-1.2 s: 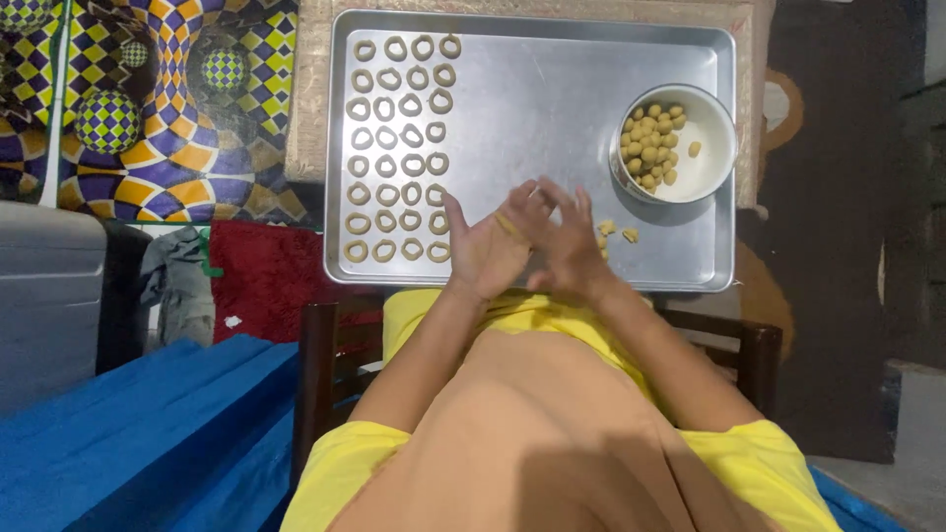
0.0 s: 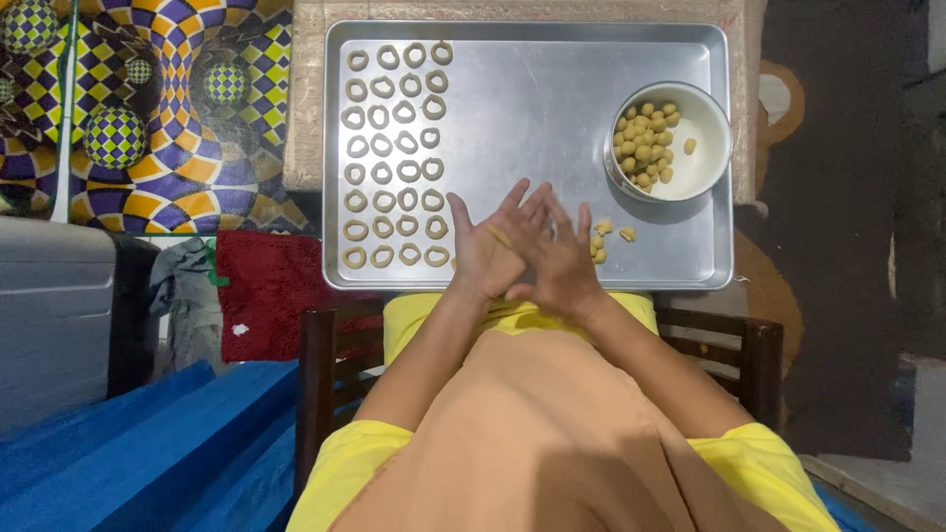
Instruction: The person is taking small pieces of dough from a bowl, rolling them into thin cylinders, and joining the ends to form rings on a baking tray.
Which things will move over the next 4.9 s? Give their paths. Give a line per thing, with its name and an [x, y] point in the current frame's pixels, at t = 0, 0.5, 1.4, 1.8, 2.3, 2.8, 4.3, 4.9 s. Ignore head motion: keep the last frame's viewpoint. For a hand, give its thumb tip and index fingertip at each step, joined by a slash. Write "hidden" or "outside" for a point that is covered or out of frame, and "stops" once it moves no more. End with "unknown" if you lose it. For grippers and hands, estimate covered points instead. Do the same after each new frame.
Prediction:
yellow dough piece: [503, 239] [510, 245] [491, 242] [503, 233] [517, 220] [470, 200] [467, 229] [470, 228]
left hand: [446, 194]/[526, 178] [441, 196]/[524, 174] [444, 196]/[523, 173] [442, 197]/[517, 172] [452, 183]/[513, 172] [477, 196]/[475, 195] [454, 220]/[457, 218] [461, 217]/[460, 214]
right hand: [501, 307]/[497, 219] [515, 287]/[515, 204] [498, 311]/[489, 232] [495, 321]/[480, 240] [495, 215]/[498, 209] [467, 225]/[468, 202] [471, 217]/[470, 216] [476, 214]/[474, 215]

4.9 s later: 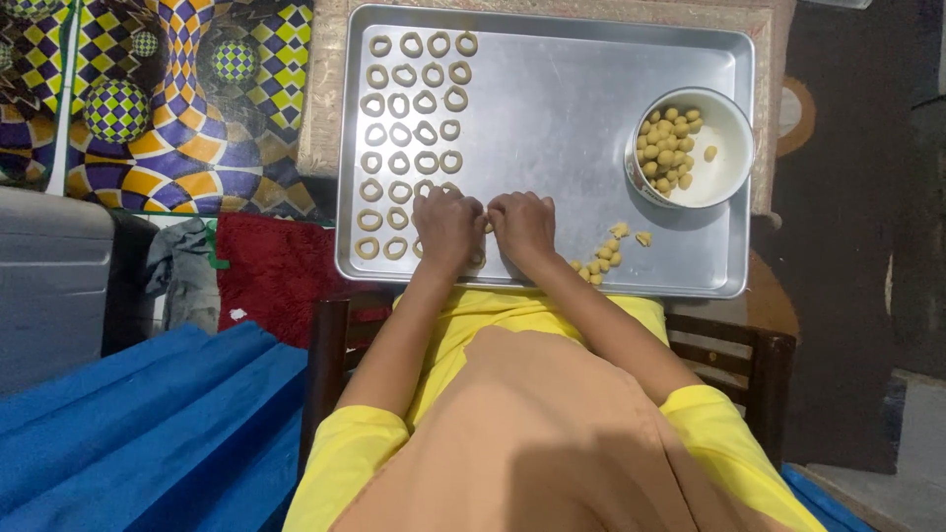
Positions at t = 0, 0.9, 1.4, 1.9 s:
left hand: [478, 213]/[477, 210] [450, 245]/[455, 242] [462, 262]/[459, 263] [465, 262]/[462, 262]
right hand: [493, 211]/[490, 212] [492, 254]/[491, 247] [476, 248]/[481, 249] [470, 247]/[477, 248]

